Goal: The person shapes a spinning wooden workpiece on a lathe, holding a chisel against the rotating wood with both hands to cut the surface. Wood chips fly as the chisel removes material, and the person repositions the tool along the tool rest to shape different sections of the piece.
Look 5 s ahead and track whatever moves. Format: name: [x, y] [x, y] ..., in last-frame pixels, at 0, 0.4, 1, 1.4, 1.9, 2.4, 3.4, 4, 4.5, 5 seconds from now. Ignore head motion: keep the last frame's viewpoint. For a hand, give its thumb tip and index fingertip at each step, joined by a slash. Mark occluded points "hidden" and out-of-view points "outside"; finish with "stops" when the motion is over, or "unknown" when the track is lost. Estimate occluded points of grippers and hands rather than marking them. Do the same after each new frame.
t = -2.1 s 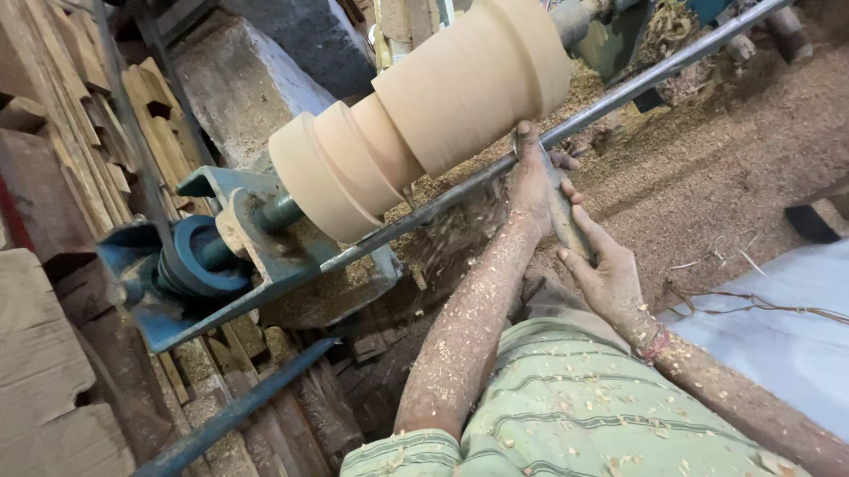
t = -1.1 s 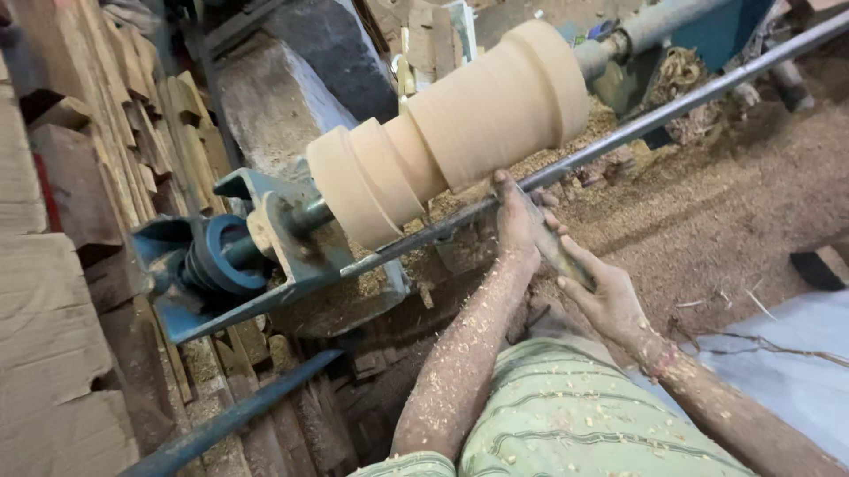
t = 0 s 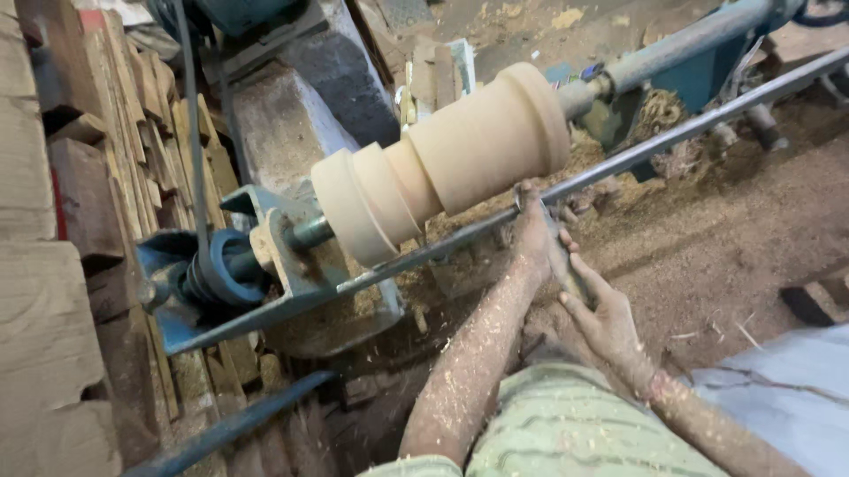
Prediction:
wide flat steel chisel: [558, 256] [579, 278] [569, 291] [581, 288] [585, 289] [585, 292] [580, 286] [559, 296] [565, 288] [555, 287]
left hand: [525, 184]/[562, 215] [537, 200]/[566, 205] [510, 228]/[556, 239] [521, 224]/[560, 231] [531, 219]/[583, 250] [536, 214]/[570, 227] [543, 201]/[586, 231] [501, 235]/[545, 240] [496, 231]/[545, 236] [496, 227]/[549, 238]
right hand: [561, 294]/[573, 255] [582, 312]/[594, 266] [587, 336]/[591, 285] [597, 335]/[599, 283] [597, 333]/[603, 284] [594, 336]/[605, 289] [576, 336]/[596, 290] [577, 341]/[580, 293] [590, 332]/[586, 279] [572, 334]/[575, 283]

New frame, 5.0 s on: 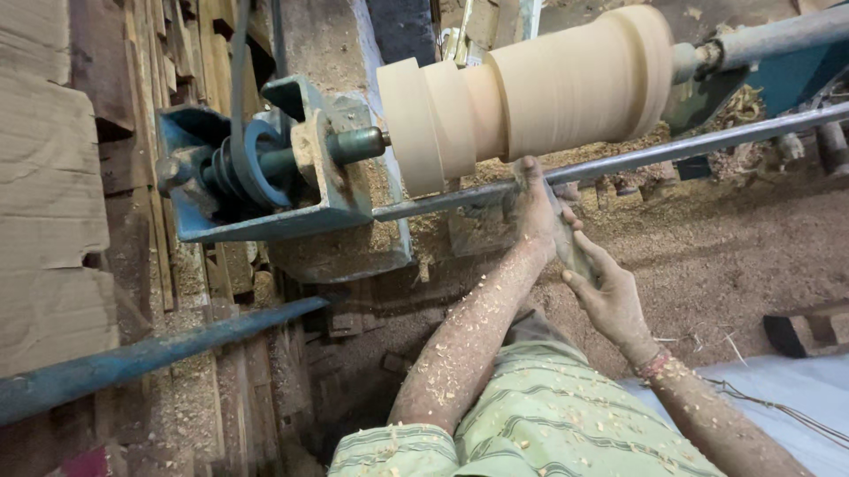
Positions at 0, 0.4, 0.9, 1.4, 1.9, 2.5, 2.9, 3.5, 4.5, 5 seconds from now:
wide flat steel chisel: [561, 232] [557, 239] [560, 236] [555, 228] [602, 323] [589, 310] [600, 309] [602, 308] [548, 237] [537, 231]
left hand: [524, 161]/[567, 187] [535, 161]/[568, 190] [526, 165]/[570, 204] [514, 158]/[559, 181] [444, 354]/[428, 357] [474, 313]/[468, 323] [500, 289]/[489, 299] [486, 299]/[473, 305] [527, 187]/[554, 206] [496, 165]/[543, 196]
right hand: [564, 277]/[579, 234] [551, 284]/[574, 242] [562, 285]/[578, 241] [564, 272]/[576, 222] [631, 369]/[632, 334] [601, 364]/[618, 338] [612, 361]/[626, 319] [622, 354]/[631, 317] [556, 293]/[572, 247] [544, 287]/[560, 241]

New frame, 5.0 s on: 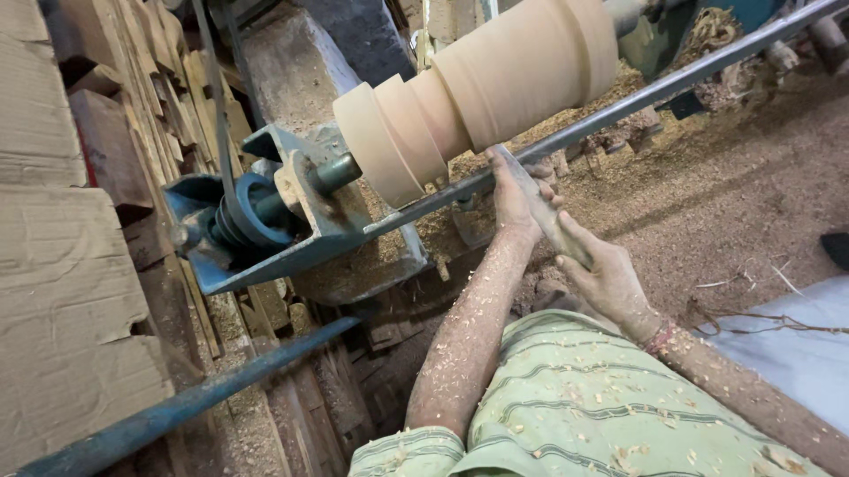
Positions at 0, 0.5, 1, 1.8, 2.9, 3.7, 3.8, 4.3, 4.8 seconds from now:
wide flat steel chisel: [540, 208] [535, 213] [547, 220] [551, 210] [562, 218] [577, 216] [577, 217] [587, 213] [600, 210]
left hand: [484, 153]/[539, 171] [472, 161]/[510, 160] [500, 154]/[544, 176] [481, 165]/[531, 167] [516, 152]/[567, 178] [534, 146]/[575, 174] [533, 140]/[577, 172] [550, 134]/[587, 165] [571, 126]/[602, 149]
right hand: [559, 262]/[564, 212] [557, 260]/[556, 209] [561, 273]/[570, 225] [580, 257]/[575, 206] [577, 270]/[586, 223] [587, 269]/[600, 221] [589, 269]/[601, 221] [592, 266]/[608, 220] [598, 263]/[620, 216]

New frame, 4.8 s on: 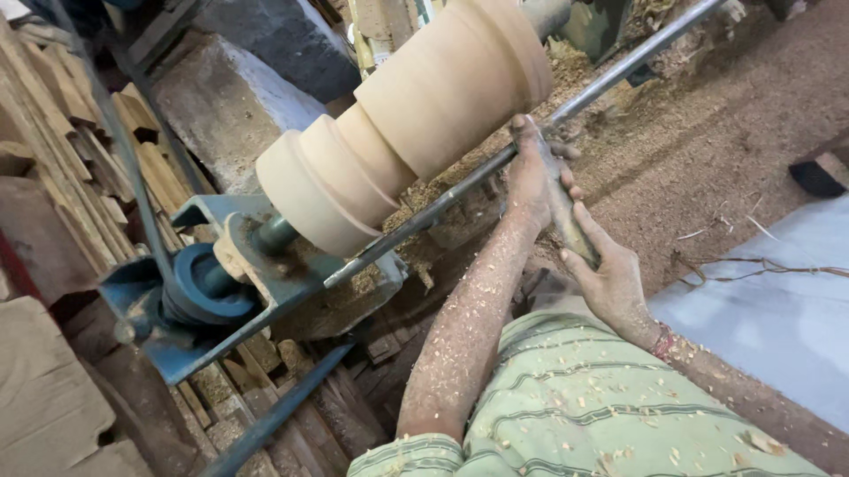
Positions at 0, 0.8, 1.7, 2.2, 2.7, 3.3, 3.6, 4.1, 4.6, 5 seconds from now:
wide flat steel chisel: [560, 203] [523, 218] [514, 222] [515, 225] [531, 203] [517, 208] [506, 209] [521, 213] [530, 214] [537, 208]
left hand: [515, 122]/[553, 137] [461, 151]/[521, 165] [443, 165]/[503, 178] [468, 186]/[514, 193] [480, 145]/[530, 155] [448, 159]/[513, 169] [434, 167]/[501, 173] [459, 155]/[520, 174] [471, 150]/[528, 172] [483, 141]/[541, 164]
right hand: [566, 256]/[580, 205] [543, 268]/[547, 217] [540, 271]/[535, 219] [550, 272]/[545, 220] [537, 256]/[549, 206] [543, 256]/[541, 205] [538, 252]/[529, 200] [540, 261]/[543, 210] [545, 260]/[552, 210] [553, 257]/[560, 207]

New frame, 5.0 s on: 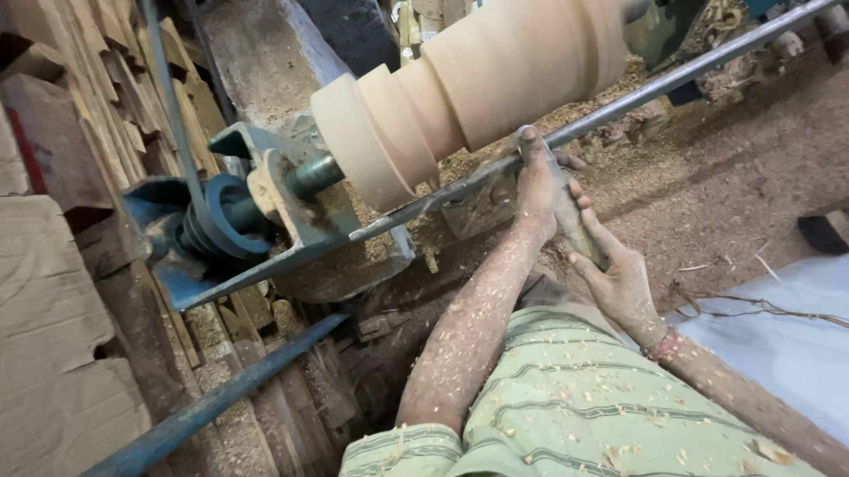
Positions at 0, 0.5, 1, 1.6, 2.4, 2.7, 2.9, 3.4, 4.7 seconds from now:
wide flat steel chisel: [565, 207] [582, 199] [588, 192] [550, 211] [538, 213] [540, 214] [539, 212] [582, 151] [566, 140]
left hand: [525, 130]/[575, 165] [540, 123]/[577, 153] [551, 110]/[587, 132] [499, 132]/[547, 168] [486, 142]/[540, 176] [483, 141]/[534, 170] [481, 153]/[532, 169] [411, 357]/[418, 368] [463, 297]/[464, 308]
right hand: [571, 258]/[587, 210] [579, 253]/[598, 208] [581, 248]/[604, 199] [551, 264]/[566, 214] [548, 266]/[561, 215] [553, 264]/[562, 212] [562, 264]/[567, 213] [588, 177]/[600, 169] [579, 294]/[582, 260]

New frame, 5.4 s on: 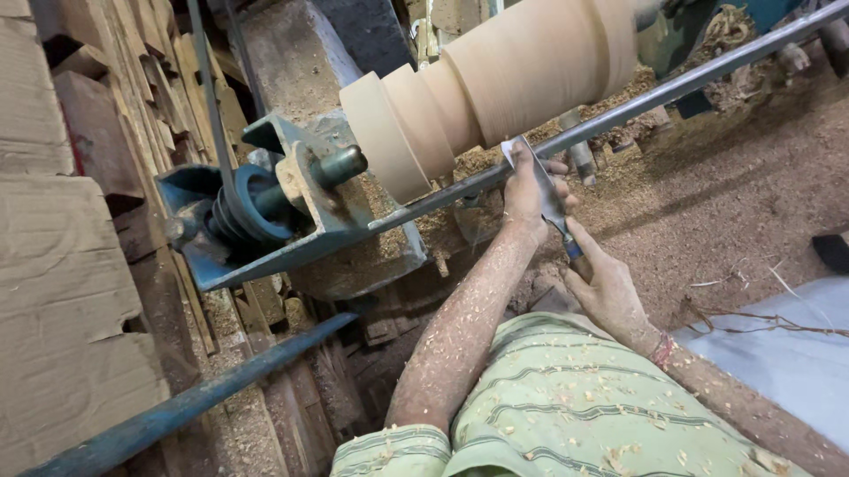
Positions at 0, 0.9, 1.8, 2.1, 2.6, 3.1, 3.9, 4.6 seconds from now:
blue-handled chisel: [557, 219] [544, 226] [578, 213] [593, 207] [616, 201] [609, 210] [587, 213] [568, 225]
left hand: [515, 148]/[558, 172] [499, 154]/[543, 180] [520, 140]/[569, 160] [539, 131]/[595, 158] [562, 124]/[614, 155] [583, 152]/[612, 167] [535, 139]/[579, 164] [523, 145]/[566, 172]
right hand: [569, 276]/[574, 220] [557, 279]/[559, 225] [591, 260]/[595, 209] [611, 256]/[612, 204] [641, 258]/[636, 201] [624, 266]/[630, 214] [594, 259]/[598, 207] [576, 270]/[579, 217]

